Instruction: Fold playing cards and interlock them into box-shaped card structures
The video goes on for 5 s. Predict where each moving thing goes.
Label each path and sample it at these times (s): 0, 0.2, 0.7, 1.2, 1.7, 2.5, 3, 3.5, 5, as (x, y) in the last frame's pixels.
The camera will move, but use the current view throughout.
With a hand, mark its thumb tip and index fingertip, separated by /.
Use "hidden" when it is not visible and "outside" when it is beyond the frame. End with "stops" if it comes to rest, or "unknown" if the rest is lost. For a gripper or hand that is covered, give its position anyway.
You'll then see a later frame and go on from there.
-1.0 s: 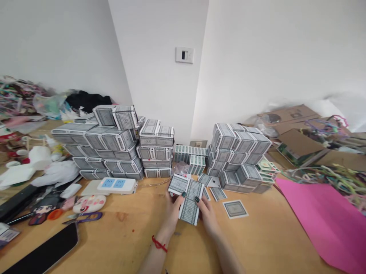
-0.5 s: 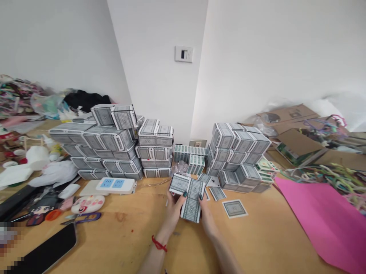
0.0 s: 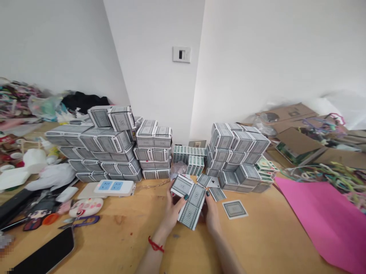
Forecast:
L-shaped interlocked playing card box: (191, 199) (191, 201) (189, 205) (184, 212) (188, 218) (193, 198) (187, 201) (184, 207) (192, 193)
left hand: (184, 196)/(176, 184) (185, 198)/(177, 183) (180, 193)/(179, 187) (177, 192)/(180, 190) (180, 194)/(181, 203) (175, 189)/(178, 181) (169, 188)/(174, 185) (169, 187)/(166, 179) (184, 197)/(181, 183)

